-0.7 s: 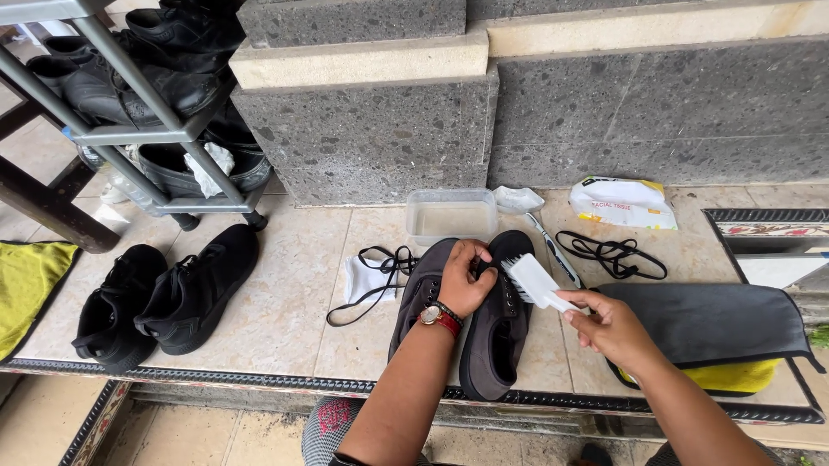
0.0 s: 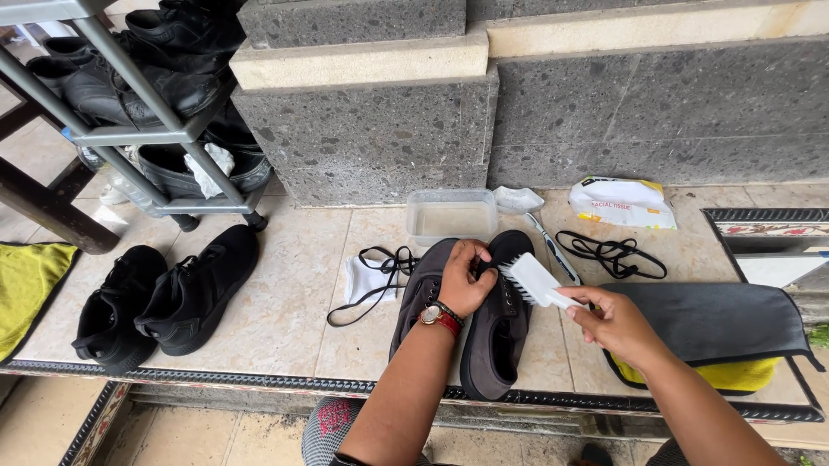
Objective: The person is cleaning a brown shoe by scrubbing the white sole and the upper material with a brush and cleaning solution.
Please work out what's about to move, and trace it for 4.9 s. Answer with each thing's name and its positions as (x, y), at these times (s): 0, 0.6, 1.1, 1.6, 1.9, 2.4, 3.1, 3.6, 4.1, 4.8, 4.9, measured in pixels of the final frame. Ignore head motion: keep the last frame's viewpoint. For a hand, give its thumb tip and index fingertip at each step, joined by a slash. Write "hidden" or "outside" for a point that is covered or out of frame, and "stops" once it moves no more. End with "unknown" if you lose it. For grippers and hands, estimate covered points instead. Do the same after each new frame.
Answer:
white scrub brush: (541, 285) (540, 267) (540, 282) (531, 273) (549, 287) (524, 262) (549, 269) (545, 277) (547, 271) (560, 274) (542, 276)
right hand: (576, 313)/(565, 293) (565, 290)/(561, 276) (568, 310)/(565, 294) (563, 301)/(557, 286) (581, 310)/(575, 296) (551, 289)/(546, 271) (576, 299)/(575, 284) (573, 303)/(568, 291) (577, 299)/(572, 284) (588, 303)/(582, 288) (569, 303)/(565, 288)

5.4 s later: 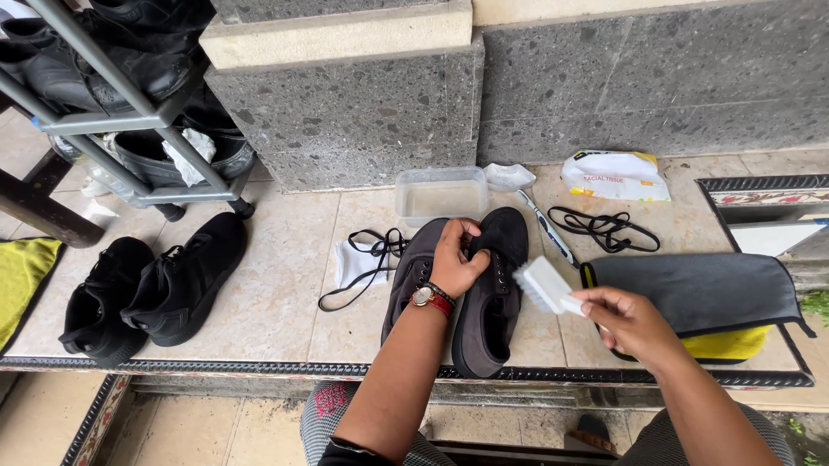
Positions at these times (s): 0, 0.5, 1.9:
white scrub brush: (551, 289) (542, 300) (534, 240)
brown canvas shoe: (491, 295) (491, 295) (513, 315)
left hand: (484, 252)/(475, 236) (483, 252)/(476, 236) (518, 275)/(516, 263)
right hand: (590, 312)/(581, 297) (578, 324)/(569, 310) (523, 285)/(545, 253)

